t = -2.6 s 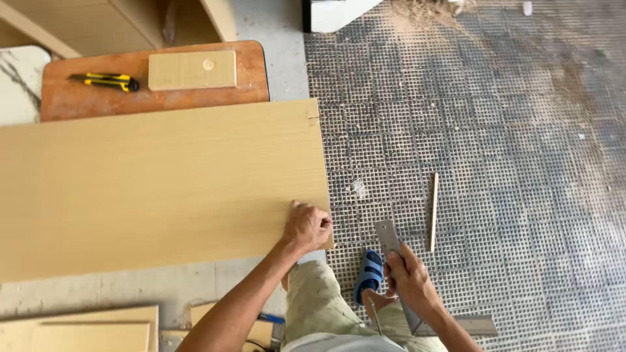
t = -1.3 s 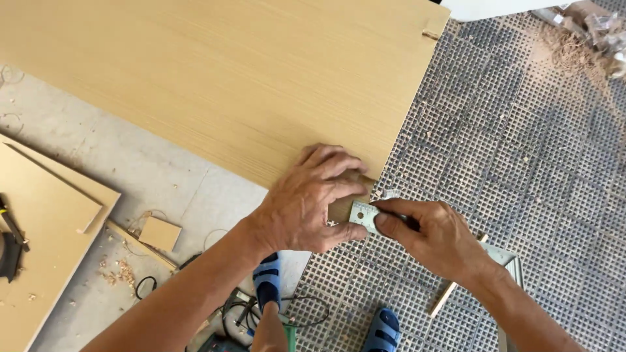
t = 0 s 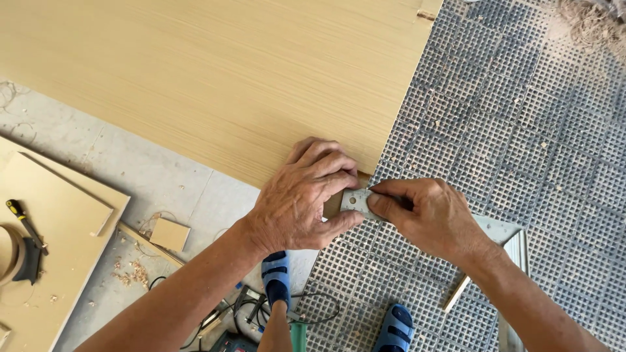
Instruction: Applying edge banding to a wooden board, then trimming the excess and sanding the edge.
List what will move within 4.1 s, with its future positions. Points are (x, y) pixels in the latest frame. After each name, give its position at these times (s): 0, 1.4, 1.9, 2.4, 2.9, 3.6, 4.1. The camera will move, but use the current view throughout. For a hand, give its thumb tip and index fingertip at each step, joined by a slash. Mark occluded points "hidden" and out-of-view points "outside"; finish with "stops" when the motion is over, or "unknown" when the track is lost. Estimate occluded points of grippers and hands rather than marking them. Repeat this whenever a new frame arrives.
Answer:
long light wood board: (210, 73) (210, 73) (210, 73) (210, 73) (210, 73) (210, 73) (219, 48)
metal try square: (474, 227) (504, 186) (542, 83) (548, 87) (541, 78) outside (566, 234)
left hand: (364, 229)/(351, 191) (470, 60)/(472, 56) (463, 84)/(455, 40) (459, 75)/(450, 46) (463, 68)/(449, 45) (471, 58)/(462, 35) (462, 133)/(456, 54)
right hand: (372, 205)/(377, 202) (507, 187)/(504, 177) (469, 77)/(463, 78) (462, 74)/(457, 78) (464, 70)/(458, 72) (581, 54)/(560, 76) (566, 248)/(557, 244)

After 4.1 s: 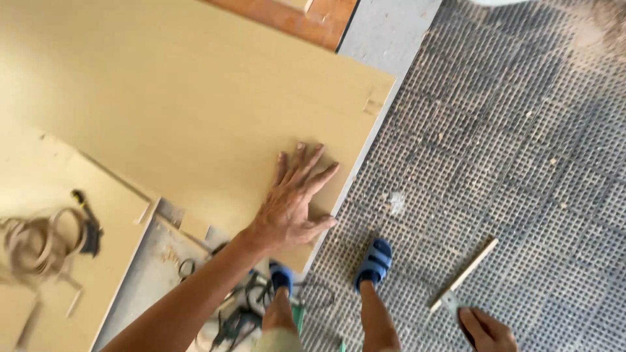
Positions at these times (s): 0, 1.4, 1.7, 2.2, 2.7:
long light wood board: (186, 103) outside outside outside outside
metal try square: (455, 308) outside outside outside outside
left hand: (335, 224)/(335, 163) (104, 118)/(97, 97) outside outside outside
right hand: (467, 317)/(466, 310) outside outside unknown

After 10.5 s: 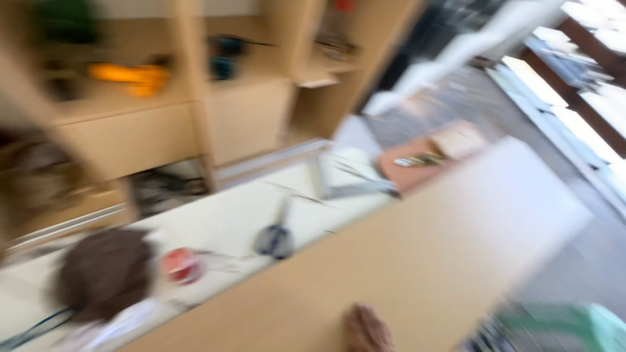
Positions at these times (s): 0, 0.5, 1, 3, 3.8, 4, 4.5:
long light wood board: (362, 279) (430, 239) stops

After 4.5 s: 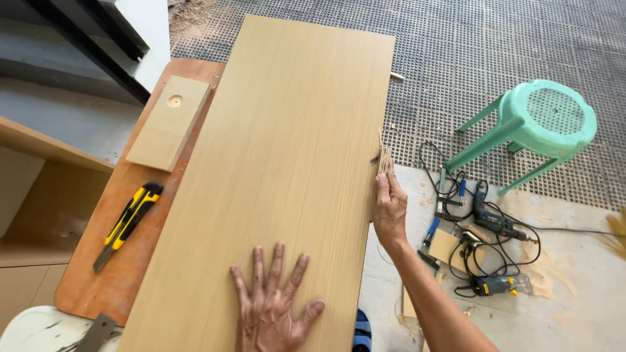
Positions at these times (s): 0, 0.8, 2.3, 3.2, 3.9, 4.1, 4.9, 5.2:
wooden edge trimmer with blade: (382, 176) (385, 215) outside outside outside outside outside outside
left hand: (322, 298)/(303, 250) (332, 309)/(310, 260) outside outside outside outside outside outside
right hand: (382, 176)/(390, 161) (383, 216)/(391, 196) outside outside outside outside outside outside

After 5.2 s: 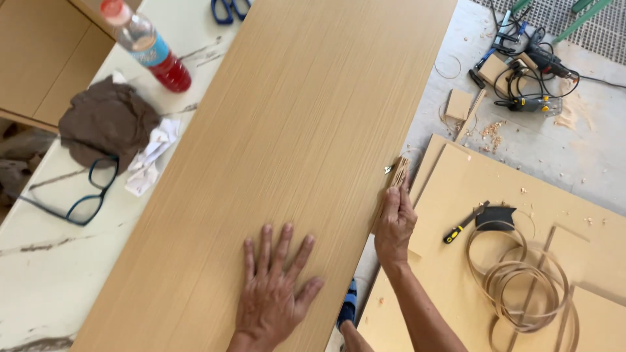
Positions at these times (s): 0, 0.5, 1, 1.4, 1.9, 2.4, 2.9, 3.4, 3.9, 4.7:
wooden edge trimmer with blade: (394, 186) (360, 277) (361, 291) outside outside outside outside hidden hidden (31, 291)
brown cloth: (108, 122) (108, 122) (108, 122) (108, 122) (108, 122) (108, 122) (108, 122) (108, 122) (108, 122) (63, 114)
left hand: (322, 280)/(310, 234) (324, 272)/(311, 228) outside/(270, 318) outside/(267, 321) outside outside outside outside outside (112, 306)/(80, 296)
right hand: (393, 192)/(405, 175) (361, 278)/(373, 254) (361, 292)/(375, 266) outside outside outside outside unknown

